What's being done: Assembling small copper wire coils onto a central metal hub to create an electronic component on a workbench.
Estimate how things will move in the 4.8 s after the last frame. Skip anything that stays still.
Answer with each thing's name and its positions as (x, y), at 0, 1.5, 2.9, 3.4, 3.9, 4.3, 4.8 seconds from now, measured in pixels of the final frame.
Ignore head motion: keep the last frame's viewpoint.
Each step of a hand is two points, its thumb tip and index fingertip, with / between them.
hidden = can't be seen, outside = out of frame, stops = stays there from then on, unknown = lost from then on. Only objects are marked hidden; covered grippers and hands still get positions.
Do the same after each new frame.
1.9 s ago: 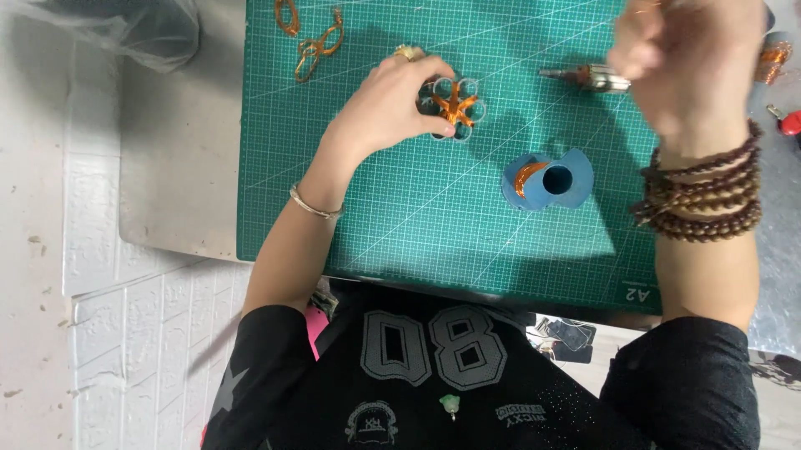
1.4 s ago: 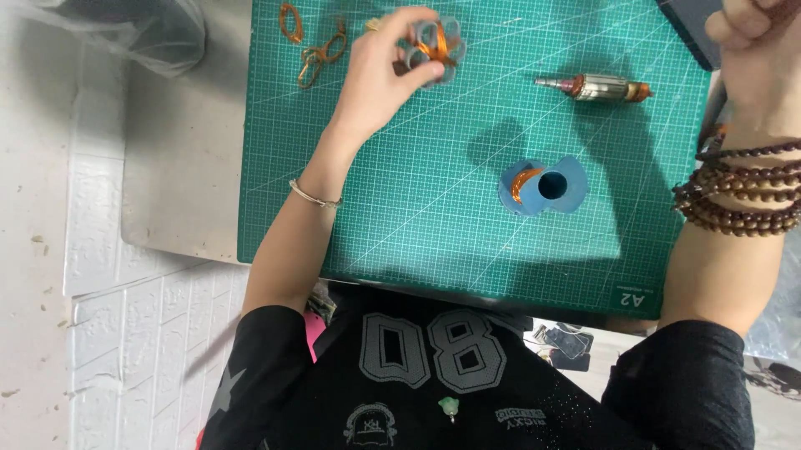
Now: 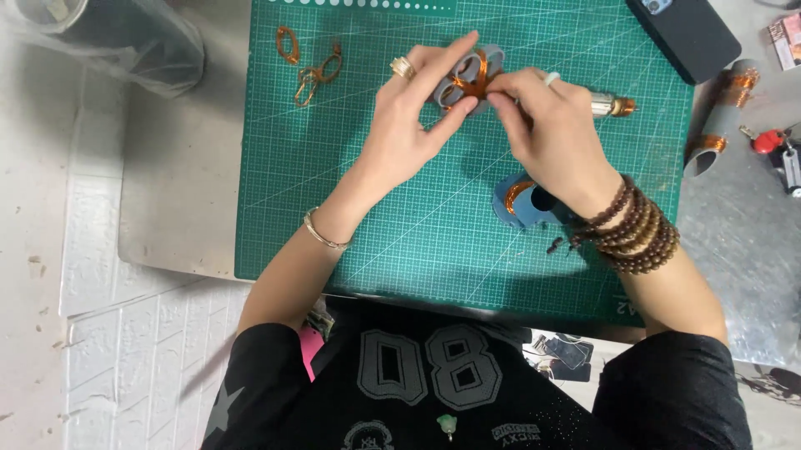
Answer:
grey ring hub wound with copper wire: (469, 79) (464, 56) (459, 79) (451, 106) (439, 133) (431, 77) (434, 74)
thin loose copper wire strand: hidden (471, 128) (448, 161) (494, 116) (483, 143) (476, 148) (468, 154)
left hand: (474, 99)/(471, 41) (433, 65)/(431, 40) (466, 102)/(428, 84) (457, 110)/(449, 90) (453, 115)/(449, 116) (421, 59)/(416, 66) (418, 63)/(427, 55)
right hand: (491, 95)/(489, 91) (477, 116)/(478, 135) (473, 131)/(464, 138) (492, 126)/(505, 133) (498, 140)/(522, 152) (460, 145)/(453, 117) (470, 141)/(454, 149)

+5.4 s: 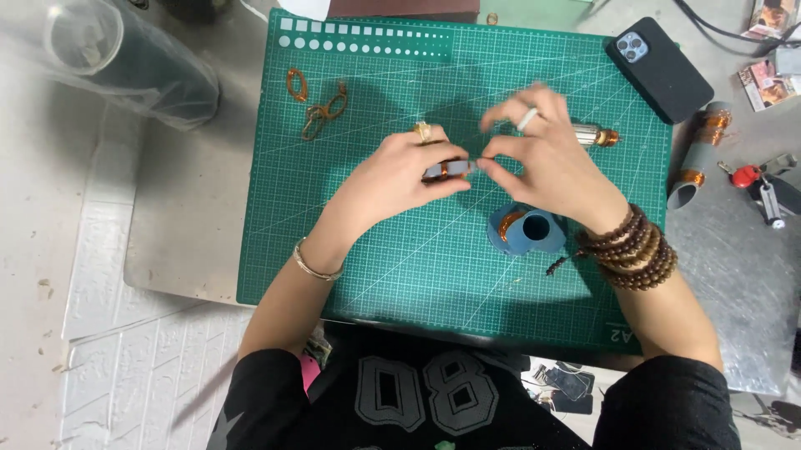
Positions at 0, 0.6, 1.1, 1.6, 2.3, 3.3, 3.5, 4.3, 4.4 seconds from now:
grey ring hub wound with copper wire: (447, 169) (463, 120) (442, 111) (438, 109) (441, 129) (451, 141) (450, 141) (449, 153) (449, 154)
thin loose copper wire strand: (469, 170) (473, 151) (495, 141) (483, 133) (488, 133) (495, 150) (493, 156) (490, 168) (490, 170)
left hand: (466, 184)/(462, 163) (457, 132)/(471, 104) (455, 127)/(425, 102) (458, 132)/(465, 122) (465, 141)/(458, 147) (471, 151)/(477, 150) (468, 149)/(476, 151) (475, 160)/(472, 168) (475, 163)/(471, 172)
right hand: (485, 162)/(495, 166) (471, 152)/(460, 156) (477, 154)/(473, 124) (494, 142)/(491, 131) (509, 129)/(515, 126) (511, 126)/(517, 124) (493, 139)/(498, 137) (493, 151)/(474, 147) (490, 154)/(473, 148)

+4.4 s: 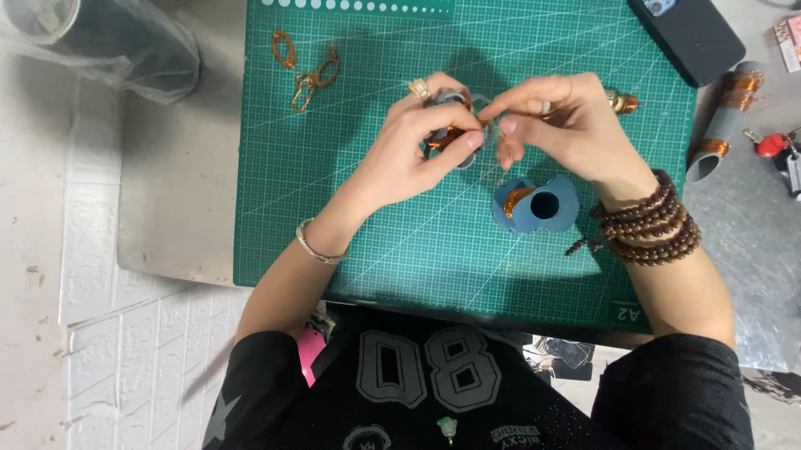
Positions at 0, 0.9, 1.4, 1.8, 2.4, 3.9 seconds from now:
grey ring hub wound with copper wire: (451, 126) (453, 129) (439, 107) stops
thin loose copper wire strand: (496, 144) (484, 158) (514, 134) (499, 140) (486, 121) (490, 128)
left hand: (480, 137)/(475, 146) (481, 139)/(474, 151) (464, 115)/(463, 118) (463, 115)/(465, 120) (472, 116)/(477, 111) (473, 124)/(473, 118)
right hand: (497, 126)/(477, 119) (496, 141)/(511, 142) (509, 130)/(518, 149) (497, 129)/(502, 130) (495, 130)/(493, 105) (499, 135)/(505, 134)

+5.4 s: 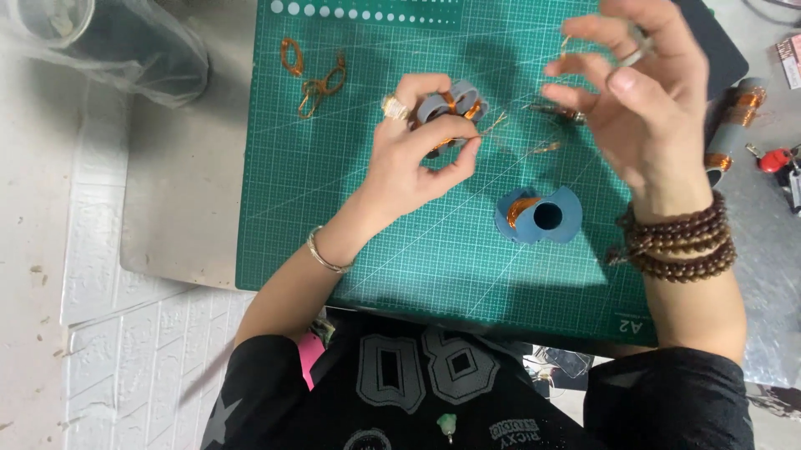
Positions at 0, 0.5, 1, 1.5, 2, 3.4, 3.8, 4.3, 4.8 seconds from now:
grey ring hub wound with copper wire: (451, 115) (450, 119) (456, 121) (465, 135) (459, 122) (444, 114) (423, 94) (444, 106) (443, 100)
thin loose copper wire strand: (511, 132) (509, 129) (495, 138) (504, 131) (504, 129) (482, 147) (481, 132) (472, 147) (476, 153)
left hand: (478, 138)/(474, 137) (478, 129)/(475, 129) (486, 141)/(483, 137) (492, 150)/(495, 146) (482, 136)/(487, 136) (459, 112)/(458, 124) (435, 93)/(440, 97) (459, 118)/(465, 113) (454, 112)/(464, 102)
right hand: (609, 77)/(607, 5) (541, 115)/(540, 149) (500, 139)/(496, 133) (514, 149)/(514, 140) (521, 131)/(507, 86) (500, 139)/(503, 150) (496, 147)/(492, 99) (480, 148)/(474, 152) (478, 150)/(480, 168)

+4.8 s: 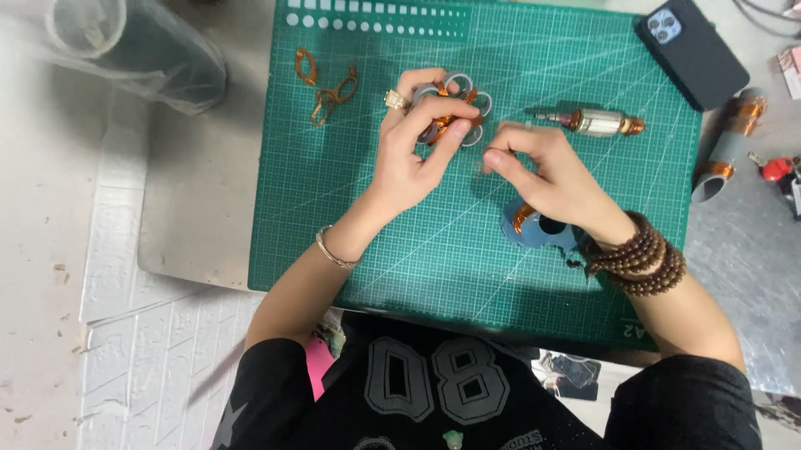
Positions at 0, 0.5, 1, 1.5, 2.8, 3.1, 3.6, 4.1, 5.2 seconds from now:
grey ring hub wound with copper wire: (452, 110) (461, 123) (475, 159) (475, 161) (468, 122) (474, 134) (488, 159) (485, 144) (488, 151)
thin loose copper wire strand: (483, 160) hidden hidden hidden (495, 176) (494, 178) (508, 161) (523, 143) (514, 151)
left hand: (462, 121)/(472, 112) (452, 118)/(469, 83) (490, 168)/(492, 158) (490, 177)/(491, 162) (473, 136)/(475, 106) (472, 138)/(482, 119) (498, 170)/(497, 148) (498, 158)/(497, 131) (501, 165)/(499, 146)
right hand: (485, 157)/(486, 175) (487, 161)/(496, 183) (499, 175)/(509, 174) (506, 143)/(508, 149) (544, 109)/(544, 85) (510, 139)/(491, 136) (507, 159)/(502, 135) (530, 142)/(536, 147) (517, 161)/(519, 152)

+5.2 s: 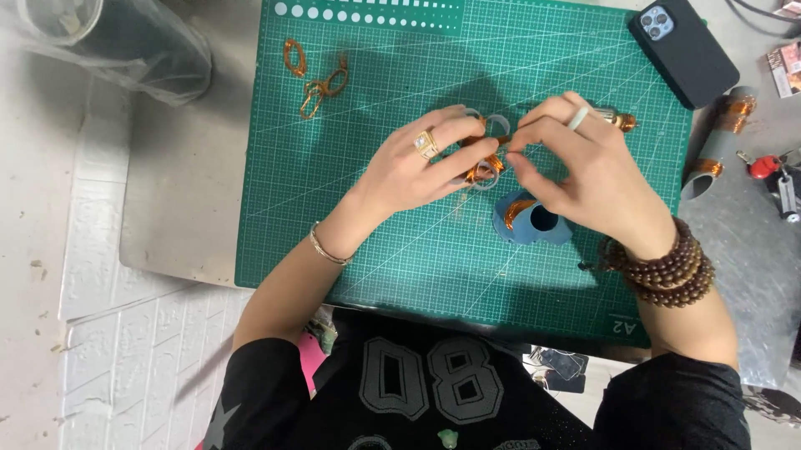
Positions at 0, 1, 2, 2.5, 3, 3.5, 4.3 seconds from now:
grey ring hub wound with copper wire: (479, 148) (481, 151) (479, 145) (471, 133) stops
thin loose copper wire strand: (506, 148) (500, 156) (487, 198) (508, 172) (537, 122) (511, 138) (497, 163)
left hand: (492, 161)/(491, 142) (486, 157)/(491, 147) (485, 162)/(485, 136) (463, 135)/(477, 126) (488, 149)/(480, 133) (488, 146)/(486, 134) (477, 130)/(480, 129)
right hand: (508, 158)/(510, 148) (508, 159)/(510, 152) (513, 152)/(522, 145) (522, 157)/(531, 162) (614, 116)/(623, 121) (488, 150)/(519, 137) (499, 166)/(512, 168)

